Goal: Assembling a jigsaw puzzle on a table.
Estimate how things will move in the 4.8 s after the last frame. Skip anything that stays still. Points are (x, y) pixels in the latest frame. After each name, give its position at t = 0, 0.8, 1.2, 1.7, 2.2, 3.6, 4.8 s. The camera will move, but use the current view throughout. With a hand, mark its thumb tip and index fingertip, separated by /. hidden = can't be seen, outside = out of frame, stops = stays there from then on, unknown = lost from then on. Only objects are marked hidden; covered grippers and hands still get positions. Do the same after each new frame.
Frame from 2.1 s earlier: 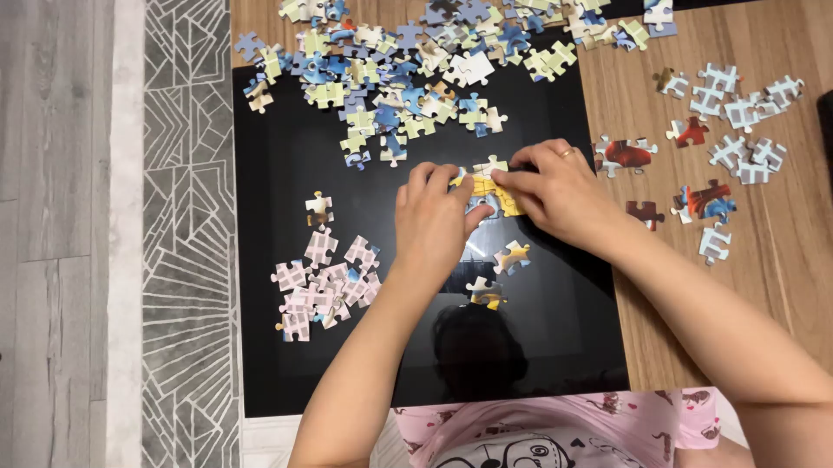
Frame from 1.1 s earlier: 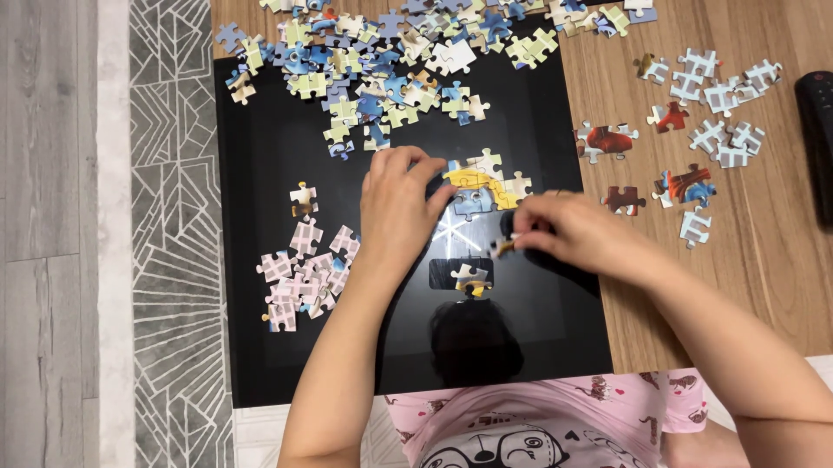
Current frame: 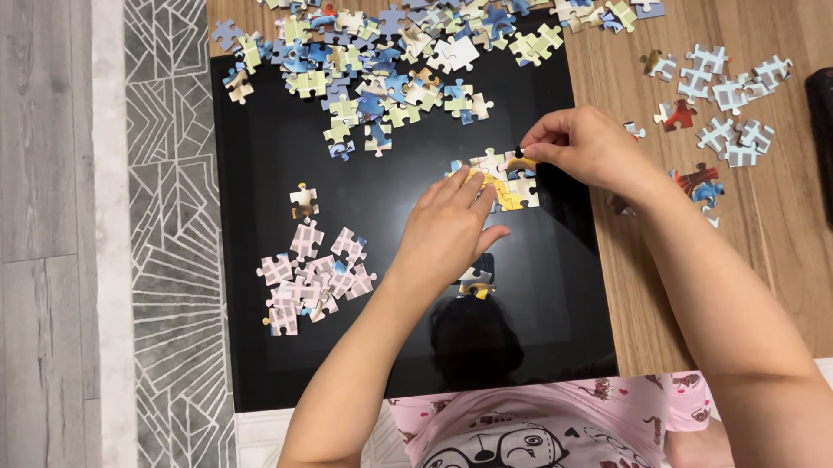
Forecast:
yellow, white and dark puzzle piece: (519, 165) (518, 189) (514, 189) (498, 192) (486, 160) (443, 161) (443, 165)
left hand: (505, 234)/(489, 186) (457, 201)/(463, 187) (477, 194)/(481, 181) (480, 180)/(486, 167) (426, 157)/(423, 136) (425, 163)/(412, 137) (429, 157)/(428, 147)
right hand: (530, 152)/(531, 150) (533, 174)/(528, 171) (530, 176)/(525, 170) (520, 196)/(517, 184) (507, 152)/(499, 144) (445, 153)/(436, 143) (523, 195)/(521, 185)

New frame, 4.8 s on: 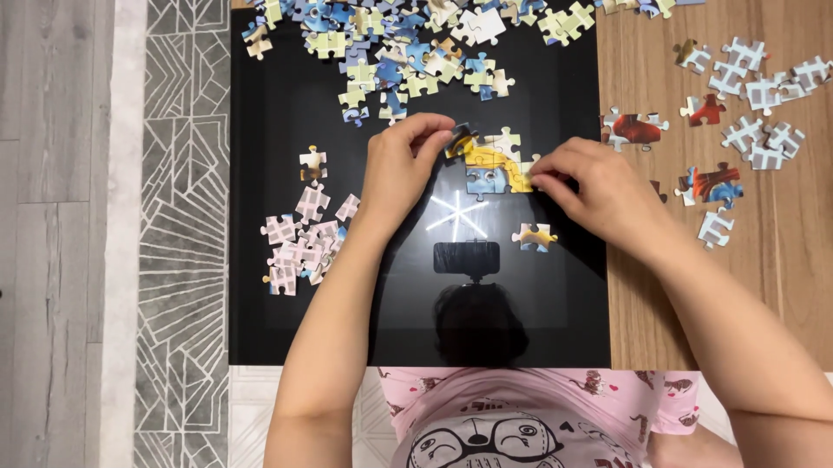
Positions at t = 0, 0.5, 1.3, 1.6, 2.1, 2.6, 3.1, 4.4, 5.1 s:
yellow, white and dark puzzle piece: (459, 143) (451, 165) (458, 178) (458, 177) (472, 213) (480, 241) stops
blue puzzle piece: hidden hidden hidden hidden hidden hidden hidden (329, 15) (423, 89)
pile of loose blue and green puzzle pieces: (406, 42) (406, 42) (406, 42) (406, 42) (406, 42) (406, 42) outside outside (419, 17)
left hand: (446, 132)/(447, 121) (442, 151)/(444, 141) (452, 165)/(455, 154) (454, 165)/(455, 155) (466, 200)/(470, 187) (463, 194)/(457, 178) (404, 130)/(374, 65) (303, 50)/(265, 2) (393, 92)/(400, 65)
right hand: (538, 181)/(537, 171) (539, 180)/(538, 167) (513, 208)/(504, 172) (513, 209)/(505, 173) (515, 210)/(507, 174) (497, 198)/(487, 159) (422, 128)/(410, 54) (340, 17)/outside (473, 84)/(468, 82)

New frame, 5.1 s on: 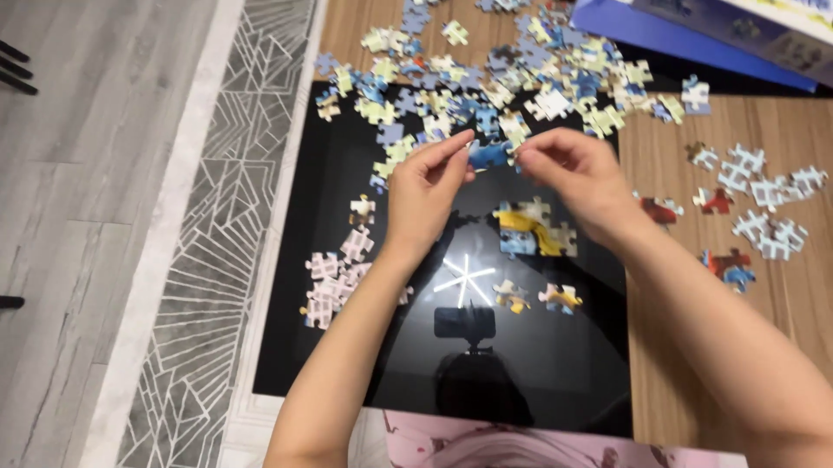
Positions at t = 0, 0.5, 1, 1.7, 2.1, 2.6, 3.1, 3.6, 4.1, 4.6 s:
blue puzzle piece: (489, 156) (494, 238) (503, 244) (496, 233) (399, 156) (371, 146) stops
pile of loose blue and green puzzle pieces: (488, 85) (488, 85) (488, 85) (488, 85) (488, 85) (488, 85) (472, 75) (483, 65) (481, 52) (476, 48)
left hand: (462, 155)/(470, 135) (477, 228)/(486, 214) (485, 241)/(495, 225) (476, 225)/(482, 210) (376, 151)/(383, 136) (366, 101)/(355, 94) (395, 112)/(380, 103) (430, 52)/(428, 28) (453, 142)/(450, 96) (465, 154)/(454, 97)
right hand: (530, 158)/(525, 156) (549, 254)/(551, 220) (540, 275)/(536, 235) (544, 273)/(540, 236) (534, 243)/(529, 198) (468, 187)/(462, 147) (445, 186)/(436, 125) (450, 187)/(444, 116) (461, 192)/(451, 123) (474, 159)/(478, 97)

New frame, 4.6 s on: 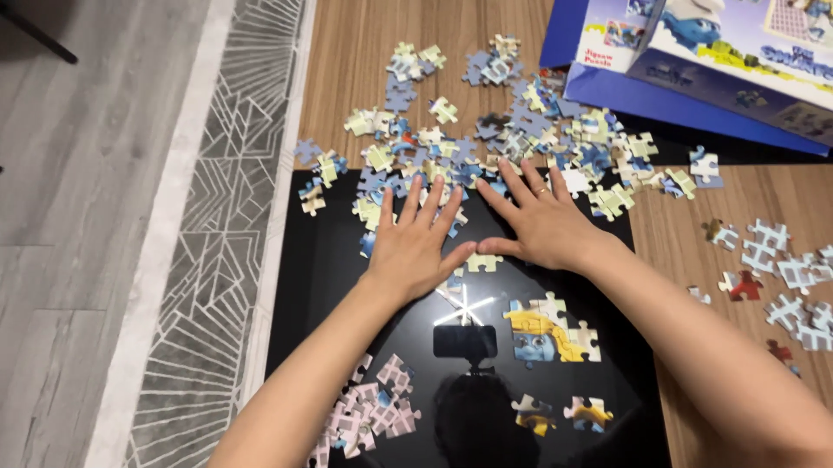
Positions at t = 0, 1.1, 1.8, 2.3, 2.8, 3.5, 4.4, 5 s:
blue puzzle piece: (370, 243) (370, 243) (370, 243) (370, 243) (370, 243) (370, 243) (344, 243) (355, 245)
pile of loose blue and green puzzle pieces: (482, 146) (480, 159) (479, 155) (472, 168) stops
left hand: (472, 246)/(458, 188) (455, 243)/(462, 217) (449, 241)/(456, 206) (392, 230)/(402, 201) (246, 394)/(255, 356) (358, 286)/(353, 266) (363, 295)/(340, 272) (363, 295)/(344, 271)
right hand: (480, 249)/(481, 183) (478, 202)/(469, 170) (531, 169)/(527, 136) (528, 168)/(545, 145) (445, 341)/(438, 308) (446, 255)/(445, 234) (371, 245)/(378, 229) (367, 230)/(368, 225)

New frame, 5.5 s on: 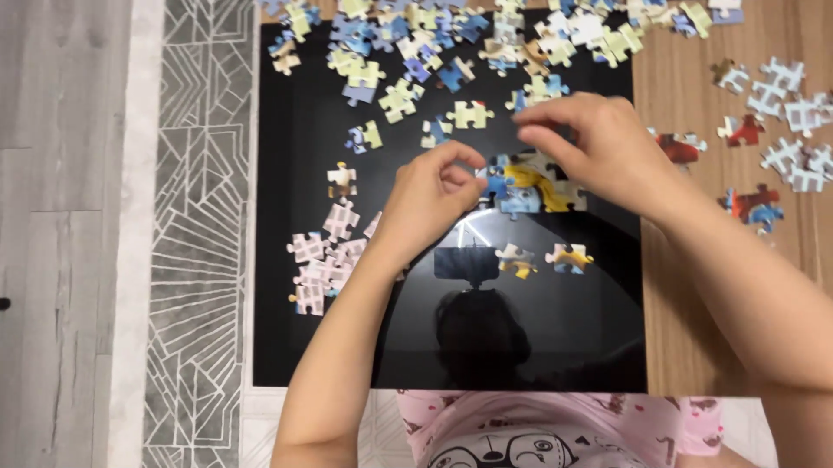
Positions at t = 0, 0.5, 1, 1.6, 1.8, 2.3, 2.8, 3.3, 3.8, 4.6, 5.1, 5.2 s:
blue puzzle piece: (492, 183) (505, 189) (502, 188) (482, 102) (503, 88) hidden hidden hidden hidden hidden hidden hidden
pile of loose blue and green puzzle pieces: (462, 42) (462, 42) (462, 42) (462, 42) (462, 42) (492, 12) (481, 15) (481, 6) (473, 15) (464, 1) (452, 10) (451, 9)
left hand: (478, 177)/(472, 160) (492, 193)/(487, 181) (492, 191)/(483, 177) (463, 104)/(462, 87) (485, 84)/(487, 64) (574, 96)/(569, 35) (609, 50)/outside (556, 68)/(556, 48) (605, 25)/outside (533, 20)/outside (546, 10)/outside (545, 14)/outside
right hand: (524, 143)/(521, 129) (541, 215)/(535, 176) (542, 213)/(538, 176) (549, 209)/(544, 174) (547, 209)/(544, 173) (541, 213)/(540, 177) (541, 212)/(540, 175) (563, 175)/(568, 132) (583, 97)/(616, 23) (594, 47)/outside (530, 70)/(541, 12) (557, 40)/(558, 2)

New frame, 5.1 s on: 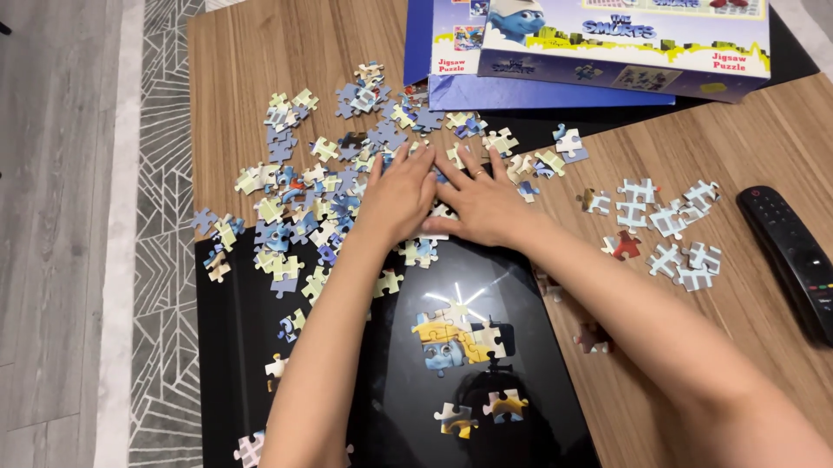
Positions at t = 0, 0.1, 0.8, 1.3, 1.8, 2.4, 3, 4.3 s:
pale green piece with blue edge: hidden hidden hidden (541, 159) (561, 154) (562, 160) (707, 112) (763, 145)
pale green and purple puzzle piece: hidden hidden hidden hidden (480, 146) (496, 139) (605, 130) (720, 139)
left hand: (427, 177)/(428, 146) (429, 178)/(429, 149) (390, 198)/(392, 151) (455, 149)/(448, 125) (478, 167)/(463, 143) (483, 139)/(473, 134) (582, 138)/(582, 120) (481, 288)/(480, 264)
right hand: (427, 226)/(426, 175) (443, 198)/(438, 166) (477, 156)/(466, 148) (551, 178)/(542, 148) (559, 181)/(559, 145) (567, 184)/(562, 147) (713, 117)/(723, 100) (706, 211)/(727, 177)

